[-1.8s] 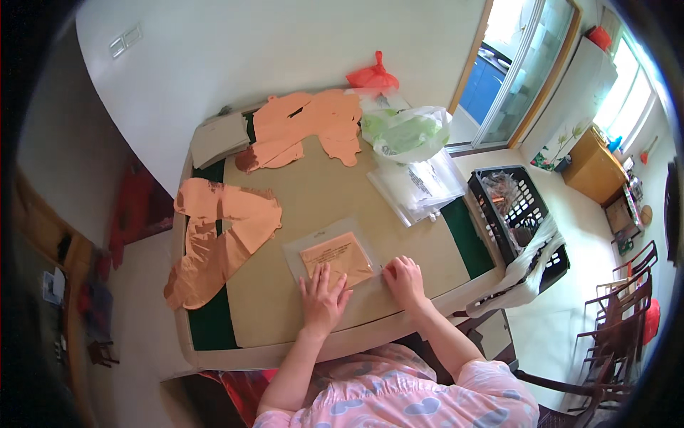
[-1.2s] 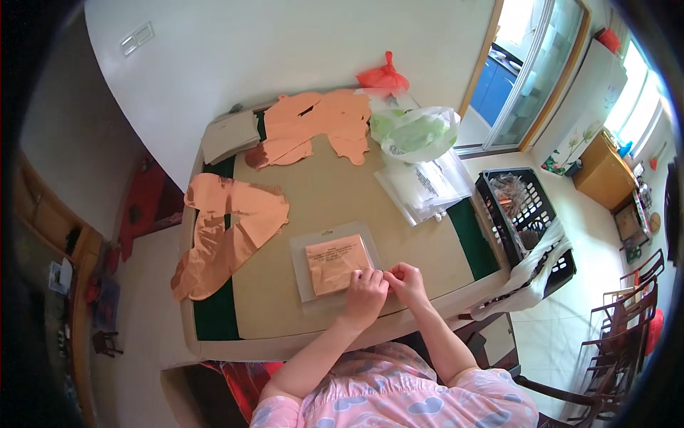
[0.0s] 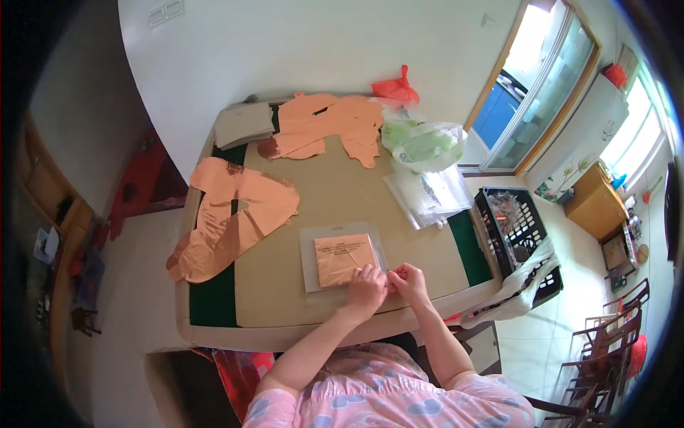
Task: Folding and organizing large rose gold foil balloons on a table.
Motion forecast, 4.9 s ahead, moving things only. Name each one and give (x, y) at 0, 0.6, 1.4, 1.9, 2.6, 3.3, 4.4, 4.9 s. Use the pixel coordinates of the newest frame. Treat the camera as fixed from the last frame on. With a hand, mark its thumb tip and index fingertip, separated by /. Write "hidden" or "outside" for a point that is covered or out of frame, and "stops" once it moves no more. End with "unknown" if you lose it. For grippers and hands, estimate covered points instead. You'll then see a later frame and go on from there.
left hand: (384, 286)/(380, 284) (373, 292)/(369, 290) (160, 324)/(155, 319) (129, 265)/(134, 263) (134, 285)/(142, 277) (174, 270)/(172, 264) (321, 303)/(318, 300) (309, 301)/(313, 293)
right hand: (389, 272)/(391, 274) (385, 274)/(388, 276) (383, 272)/(380, 270) (397, 291)/(386, 283) (392, 294)/(386, 284) (394, 294)/(387, 285) (385, 287)/(389, 282) (394, 279)/(391, 271)

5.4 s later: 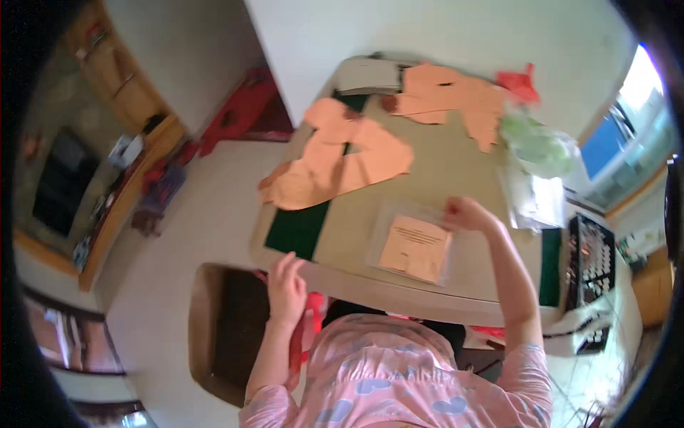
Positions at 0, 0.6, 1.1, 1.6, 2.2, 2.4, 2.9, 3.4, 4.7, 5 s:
clear packet with folded rose gold balloon: (414, 246) (214, 292) (226, 317) (255, 318) hidden hidden hidden hidden hidden hidden
rose gold letter A foil balloon: (358, 157) (358, 157) (358, 157) (358, 157) (358, 157) (358, 157) (358, 157) (355, 156) (341, 136) (232, 108)
left hand: (296, 278)/(301, 265) (253, 332)/(255, 322) (255, 337)/(254, 328) (246, 321)/(248, 321) (239, 308)/(239, 312) (332, 234)/(336, 228) (379, 180)/(378, 176) (381, 180)/(378, 176) (274, 122)/(275, 116) (208, 75)/(208, 72)
right hand: (444, 221)/(447, 214) (255, 302)/(244, 290) (258, 327)/(251, 316) (330, 272)/(324, 264) (421, 233)/(414, 228) (436, 213)/(433, 211) (528, 241)/(530, 234) (524, 230)/(523, 220) (384, 193)/(378, 180) (386, 192)/(380, 178)

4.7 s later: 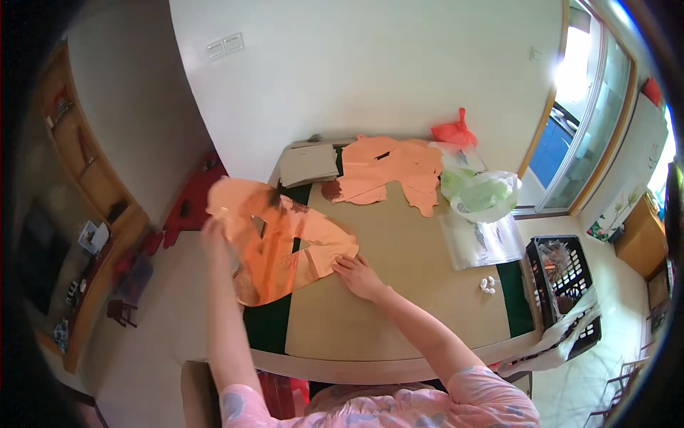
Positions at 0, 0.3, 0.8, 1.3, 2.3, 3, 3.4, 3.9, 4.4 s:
rose gold letter A foil balloon: (280, 233) (175, 228) (370, 273) (395, 289) (409, 306) (379, 272) stops
rose gold foil balloon with narrow tip: (385, 170) (385, 170) (385, 170) (385, 170) (385, 170) (385, 170) (385, 170) (368, 171) (375, 169)
left hand: (216, 230)/(216, 223) (148, 196)/(148, 191) (375, 328)/(378, 326) (383, 353)/(388, 340) (364, 275)/(362, 275) (326, 260)/(320, 256) (334, 264)/(329, 257) (324, 204)/(323, 201) (335, 207)/(335, 201)
right hand: (331, 279)/(322, 268) (333, 278)/(324, 266) (393, 275)/(381, 265) (406, 299)/(415, 304) (455, 271)/(451, 266) (439, 252)/(453, 235) (400, 193)/(401, 188) (393, 185)/(396, 182) (392, 167)/(392, 166)

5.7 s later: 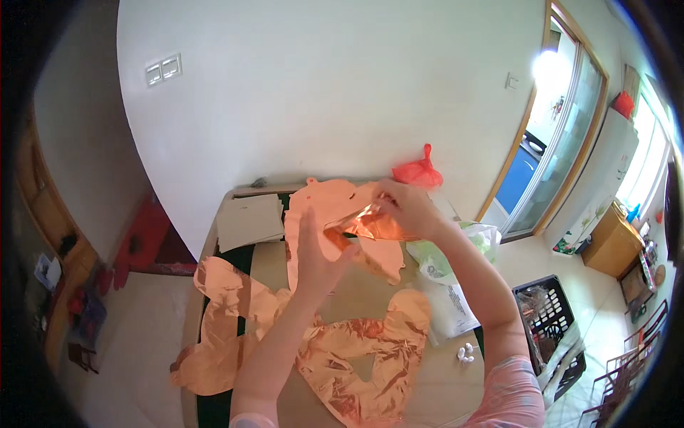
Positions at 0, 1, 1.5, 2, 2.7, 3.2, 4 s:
rose gold foil balloon with narrow tip: (369, 225) (349, 263) (367, 360) (381, 372) (380, 383) (369, 374) (366, 359)
left hand: (356, 248)/(318, 211) (322, 302)/(326, 309) (348, 383)/(351, 384) (360, 335)/(365, 331) (346, 393)/(348, 386) (342, 412)/(338, 391) (351, 421)/(351, 402)
right hand: (382, 200)/(382, 196) (376, 240)/(376, 235) (426, 335)/(426, 328) (411, 356)/(416, 330) (366, 371)/(366, 353) (356, 357)/(351, 342) (391, 311)/(392, 289)

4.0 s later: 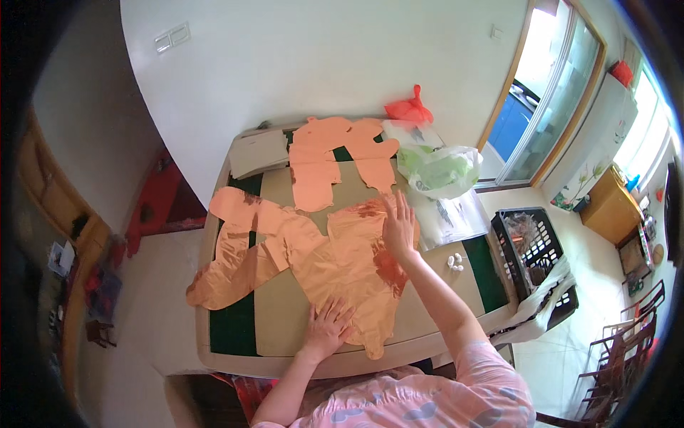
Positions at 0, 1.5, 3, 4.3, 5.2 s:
rose gold foil balloon with hanging tab: (313, 160) (313, 160) (313, 160) (319, 148) (319, 147)
left hand: (353, 330)/(353, 308) (351, 336)/(352, 310) (324, 195)/(320, 179) (318, 180)/(316, 180) (334, 180)/(332, 169)
right hand: (387, 220)/(388, 200) (356, 252)/(356, 235) (341, 187)/(335, 179) (329, 176)/(329, 174) (331, 150)/(330, 147)

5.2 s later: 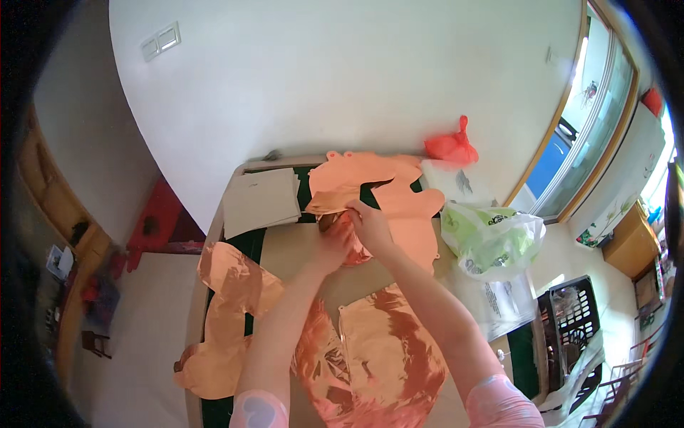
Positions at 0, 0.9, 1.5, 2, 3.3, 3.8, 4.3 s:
rose gold foil balloon with hanging tab: (340, 196) (392, 228) (394, 344) (397, 312) (391, 332) (387, 345) (385, 339)
left hand: (357, 244)/(355, 228) (377, 273)/(373, 211) outside outside/(393, 417) (371, 412)/(384, 403) (345, 410)/(351, 396) (389, 414)/(395, 392)
right hand: (357, 210)/(355, 205) (548, 240)/(539, 219) unknown

